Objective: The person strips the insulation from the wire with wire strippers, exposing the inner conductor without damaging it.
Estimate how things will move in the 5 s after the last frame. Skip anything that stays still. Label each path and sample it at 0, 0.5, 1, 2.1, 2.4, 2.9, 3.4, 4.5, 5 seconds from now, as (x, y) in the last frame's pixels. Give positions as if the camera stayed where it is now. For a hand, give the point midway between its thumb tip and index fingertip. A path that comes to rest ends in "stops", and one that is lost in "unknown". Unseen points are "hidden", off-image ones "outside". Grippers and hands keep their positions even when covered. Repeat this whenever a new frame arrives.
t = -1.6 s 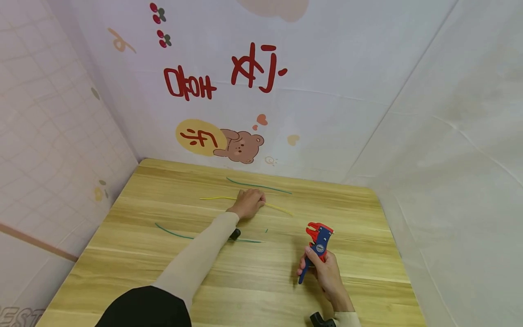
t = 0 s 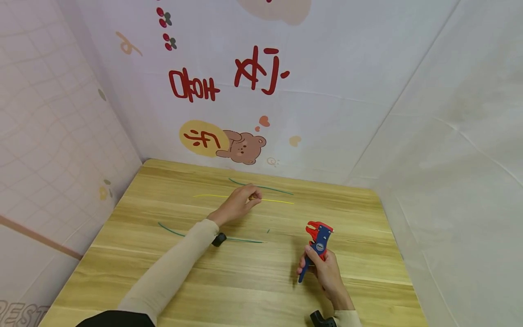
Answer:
red and blue wire stripper: (320, 245) (316, 244) (311, 239) (297, 231) stops
yellow wire: (246, 197) (241, 199) (232, 203) (225, 207) stops
left hand: (260, 201) (255, 204) (248, 207) (243, 210) stops
right hand: (305, 253) (303, 251) (298, 247) (285, 241) (283, 241) stops

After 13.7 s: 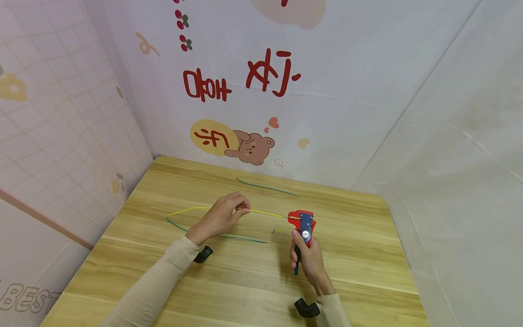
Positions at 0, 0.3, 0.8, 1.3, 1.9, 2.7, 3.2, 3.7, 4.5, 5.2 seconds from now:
left hand: (248, 214) (247, 214) (247, 214) (248, 215) (247, 215) (245, 215) (245, 215) (244, 217) (242, 221) (239, 222)

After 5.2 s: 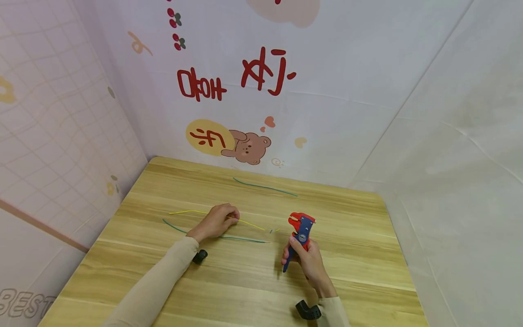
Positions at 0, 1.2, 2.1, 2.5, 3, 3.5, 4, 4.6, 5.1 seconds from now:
red and blue wire stripper: (302, 236) (303, 237) (303, 237) (305, 239) (307, 241) (309, 243) (312, 244) stops
left hand: (236, 223) (236, 225) (236, 227) (238, 226) (244, 220) (250, 212) (258, 204) (263, 198) (262, 190)
right hand: (289, 244) (289, 244) (289, 245) (291, 247) (293, 248) (296, 250) (298, 252) stops

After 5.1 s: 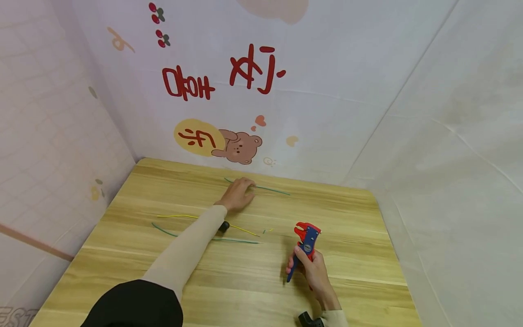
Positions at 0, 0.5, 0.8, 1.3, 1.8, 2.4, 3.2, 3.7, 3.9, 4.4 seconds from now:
short green wire: (257, 187) (257, 187) (257, 187) (256, 191) (256, 195) (252, 194) (247, 193) (243, 196) (241, 197) (236, 206)
left hand: (254, 190) (254, 186) (251, 187) (249, 195) (247, 196) (244, 195) (242, 193) (241, 197) (241, 200) (237, 209)

